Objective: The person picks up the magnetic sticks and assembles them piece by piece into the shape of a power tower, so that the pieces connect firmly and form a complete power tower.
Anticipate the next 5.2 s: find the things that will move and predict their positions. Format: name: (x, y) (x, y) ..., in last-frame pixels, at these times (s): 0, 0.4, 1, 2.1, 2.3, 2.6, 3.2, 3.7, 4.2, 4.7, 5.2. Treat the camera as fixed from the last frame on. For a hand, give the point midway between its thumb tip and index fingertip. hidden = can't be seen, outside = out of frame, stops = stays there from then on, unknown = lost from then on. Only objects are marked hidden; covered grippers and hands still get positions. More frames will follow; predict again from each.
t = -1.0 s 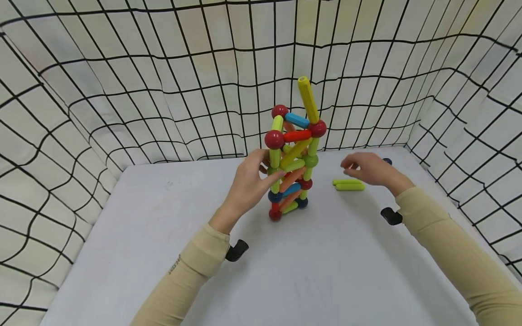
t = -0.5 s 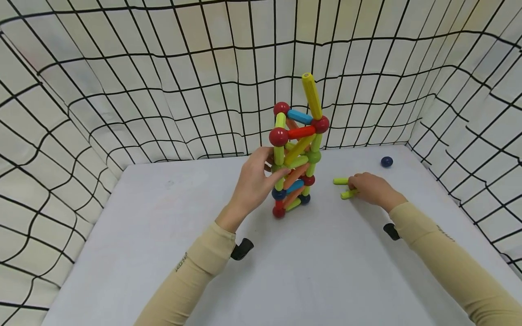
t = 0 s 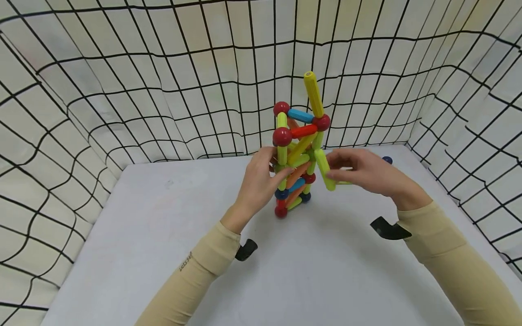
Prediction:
lime green magnetic stick: (325, 169) (294, 118) (293, 102) (297, 104) (297, 104) (301, 103) (306, 94) (302, 92) stops
lime green magnetic stick: (347, 182) (347, 182) (347, 182) (347, 182) (347, 182) (347, 182) (347, 182) (347, 182) (343, 196) (334, 118) (306, 111)
left hand: (278, 163) (277, 163) (278, 164) (256, 133) (261, 120) (256, 124) (280, 161) (252, 124) (264, 122) stops
right hand: (313, 172) (285, 121) (282, 104) (277, 163) (276, 164) (285, 156) (302, 139) (333, 172) (333, 195) (317, 131) (295, 122)

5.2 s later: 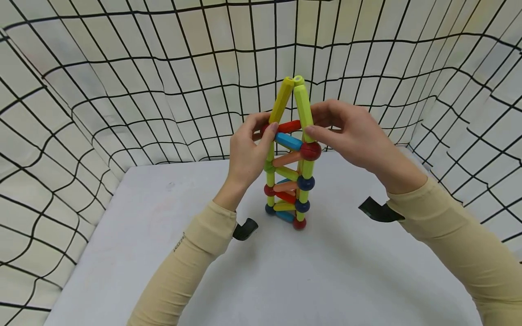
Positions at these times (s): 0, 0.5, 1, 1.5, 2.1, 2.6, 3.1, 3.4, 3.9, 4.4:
dark blue magnetic ball: (388, 164) (388, 164) (388, 164) (383, 165) (345, 120) (297, 71) (300, 73) (302, 73) (302, 74) hidden
left hand: (265, 121) (264, 123) (271, 132) (270, 132) (266, 118) (267, 115) (268, 116) (266, 120) (263, 117) unknown
right hand: (295, 124) (328, 119) (376, 158) (376, 163) (338, 122) (298, 73) stops

